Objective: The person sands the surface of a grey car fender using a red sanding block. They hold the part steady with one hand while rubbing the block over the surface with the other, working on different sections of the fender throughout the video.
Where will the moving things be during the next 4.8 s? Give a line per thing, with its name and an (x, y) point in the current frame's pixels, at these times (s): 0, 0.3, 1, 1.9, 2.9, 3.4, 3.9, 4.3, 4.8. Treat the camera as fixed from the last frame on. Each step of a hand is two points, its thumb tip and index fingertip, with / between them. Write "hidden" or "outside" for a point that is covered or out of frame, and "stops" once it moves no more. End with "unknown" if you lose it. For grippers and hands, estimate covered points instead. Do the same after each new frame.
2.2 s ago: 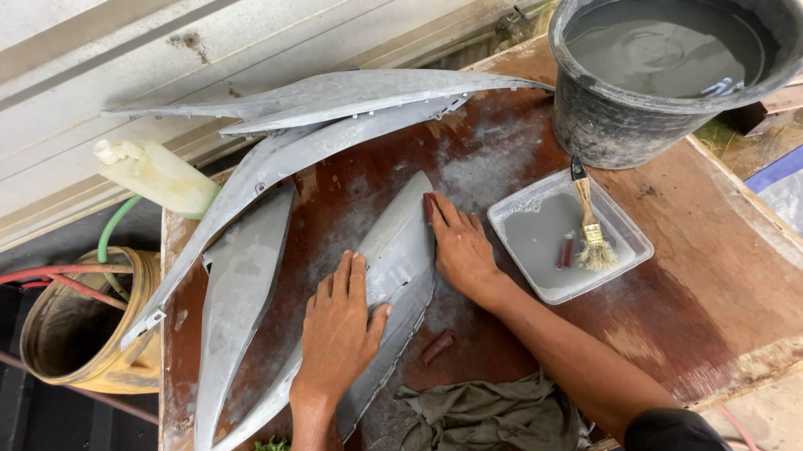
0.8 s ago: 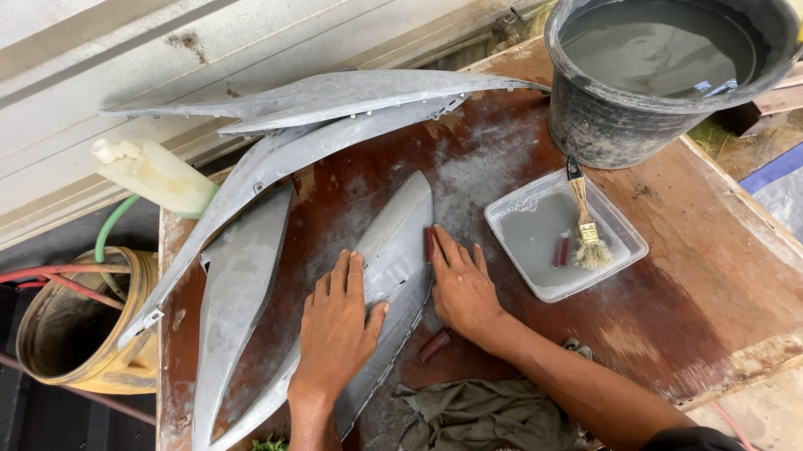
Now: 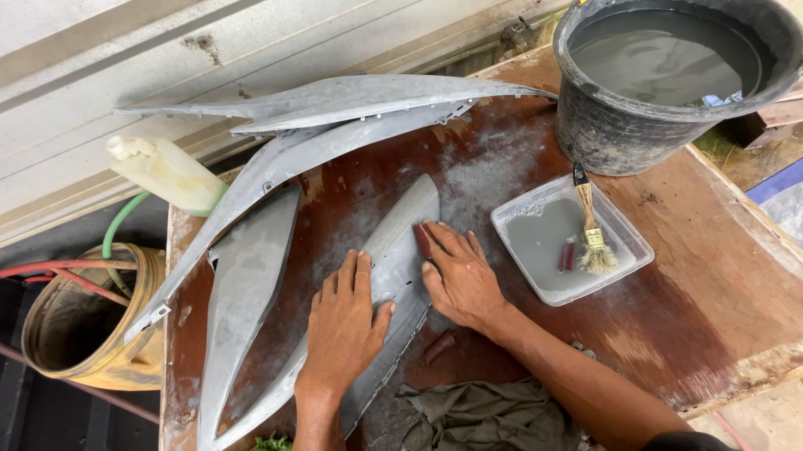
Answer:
red sanding block: (423, 239) (410, 241) (431, 203) (437, 203) (415, 221) (393, 258) (412, 226) stops
right hand: (429, 269)/(421, 231) (413, 263)/(410, 232) (435, 219)/(429, 196) (437, 219)/(433, 196) (422, 234)/(410, 217) (403, 273)/(384, 252) (419, 240)/(404, 220) (418, 244)/(401, 226) (420, 239)/(408, 223)

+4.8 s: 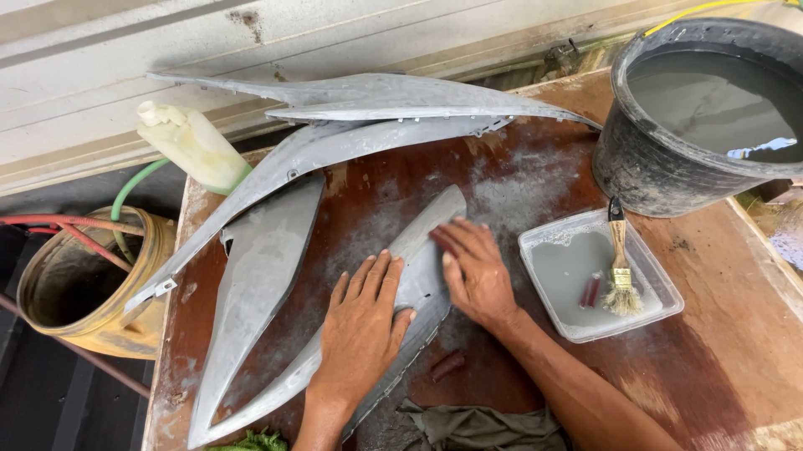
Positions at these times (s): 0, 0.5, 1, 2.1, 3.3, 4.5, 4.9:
red sanding block: (443, 241) (460, 221) (466, 217) (442, 291) (431, 300) (438, 282) (440, 276)
right hand: (447, 254)/(436, 236) (462, 235)/(456, 213) (464, 231)/(462, 209) (441, 307)/(437, 283) (433, 315)/(426, 301) (437, 302)/(430, 281) (440, 295)/(434, 271)

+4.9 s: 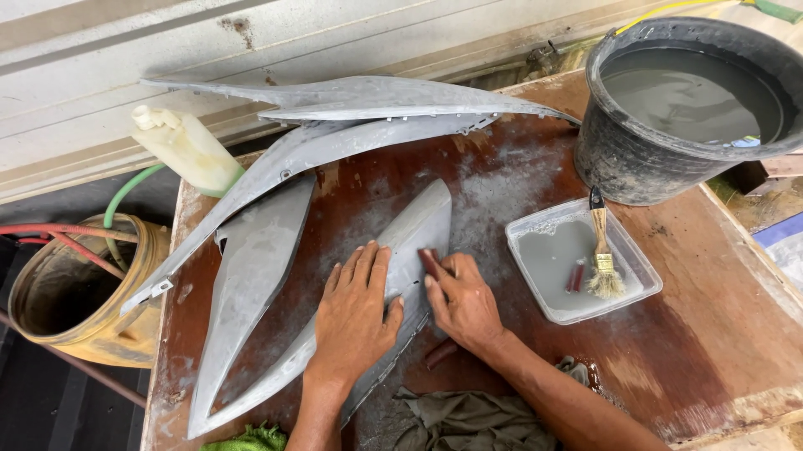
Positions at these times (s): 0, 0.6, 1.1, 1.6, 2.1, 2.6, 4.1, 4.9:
red sanding block: (430, 263) (413, 273) (431, 268) (439, 273) (446, 268) (448, 262) (444, 252) (452, 244)
right hand: (431, 282)/(424, 259) (419, 291)/(406, 263) (433, 283)/(430, 268) (441, 287)/(436, 267) (447, 283)/(441, 263) (446, 279)/(443, 259) (443, 269)/(441, 259) (451, 260)/(448, 251)

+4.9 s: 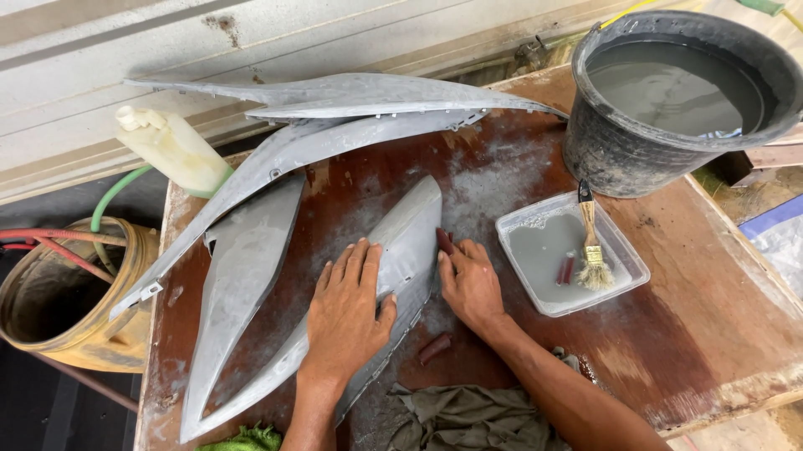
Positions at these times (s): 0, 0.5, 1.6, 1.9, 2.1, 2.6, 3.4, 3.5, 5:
grey forked fender panel: (399, 257) (409, 258) (377, 288) (377, 288) (377, 288) (361, 295) (392, 266) (403, 259) (426, 224)
red sanding block: (444, 242) (441, 246) (555, 242) (559, 242) (538, 239) (384, 305) (421, 267) (428, 259) (418, 270)
left hand: (388, 297)/(373, 248) (414, 300)/(393, 254) (560, 292)/(543, 263) (552, 285)/(538, 265) (519, 287)/(507, 266) (344, 325)/(325, 301) (363, 309)/(345, 288) (371, 302)/(359, 280) (333, 387)/(311, 350)
right hand: (443, 258)/(441, 249) (442, 263)/(435, 253) (555, 253)/(565, 258) (562, 252)/(564, 249) (541, 249)/(531, 238) (387, 320)/(371, 301) (419, 284)/(412, 260) (426, 277)/(419, 252) (418, 289)/(406, 270)

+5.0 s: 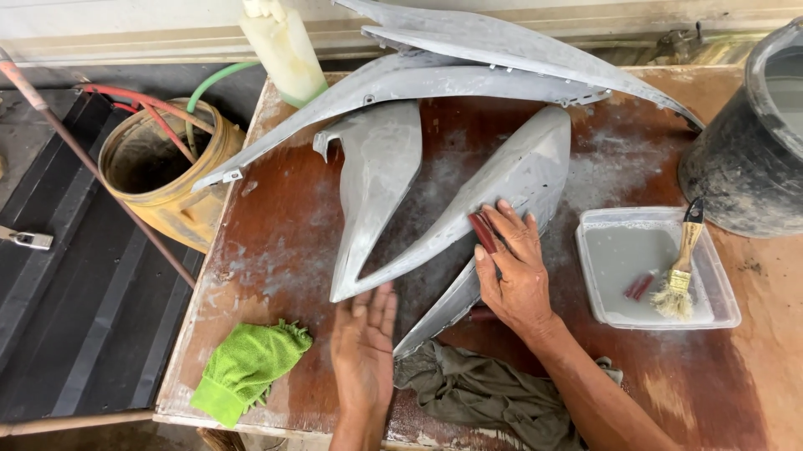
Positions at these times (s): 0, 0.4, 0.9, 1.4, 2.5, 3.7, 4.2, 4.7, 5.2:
grey forked fender panel: (504, 190) (499, 197) (498, 202) (497, 196) (517, 185) (517, 184) (516, 175) (506, 189) (493, 196)
red sanding block: (483, 232) (470, 249) (458, 260) (456, 256) (473, 245) (476, 239) (493, 210) (446, 251) (399, 288)
left hand: (367, 315)/(354, 277) (402, 281)/(415, 264) (401, 284)/(417, 266) (380, 282)/(421, 277) (412, 279)/(429, 267) (415, 279)/(430, 265) (415, 277)/(433, 267) (416, 299)/(425, 276) (421, 297)/(428, 295)
right hand: (477, 250)/(472, 229) (466, 266)/(461, 239) (455, 273)/(449, 262) (446, 269)/(445, 245) (474, 257)/(468, 241) (476, 247)/(471, 227) (492, 226)/(486, 208) (450, 261)/(439, 256) (404, 305)/(396, 291)

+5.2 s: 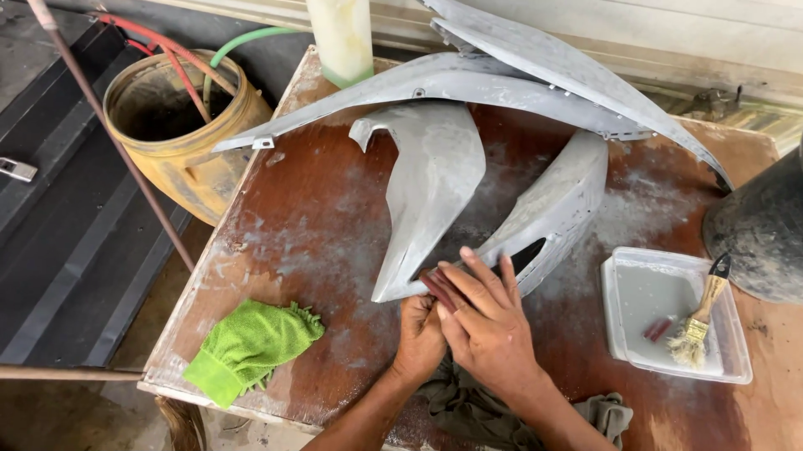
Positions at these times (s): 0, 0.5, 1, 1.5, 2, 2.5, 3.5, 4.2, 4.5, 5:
grey forked fender panel: (546, 215) (543, 218) (538, 216) (544, 218) (548, 216) (553, 213) (562, 208) stops
red sanding block: (440, 289) (443, 290) (476, 273) (485, 276) (473, 292) (504, 275) (524, 253) (498, 269) (517, 251) (525, 246)
left hand: (454, 302)/(463, 302) (456, 306)/(467, 299) (448, 303)/(457, 272) (445, 311)/(458, 276) (448, 306)/(461, 279) (452, 303)/(471, 277) stops
right hand: (443, 308)/(436, 292) (451, 301)/(442, 291) (473, 289)/(467, 276) (483, 286)/(474, 271) (471, 304)/(466, 282) (500, 284)/(494, 273) (518, 269)/(514, 254) (495, 280)/(494, 256) (511, 268)/(510, 250) (519, 261)/(517, 248)

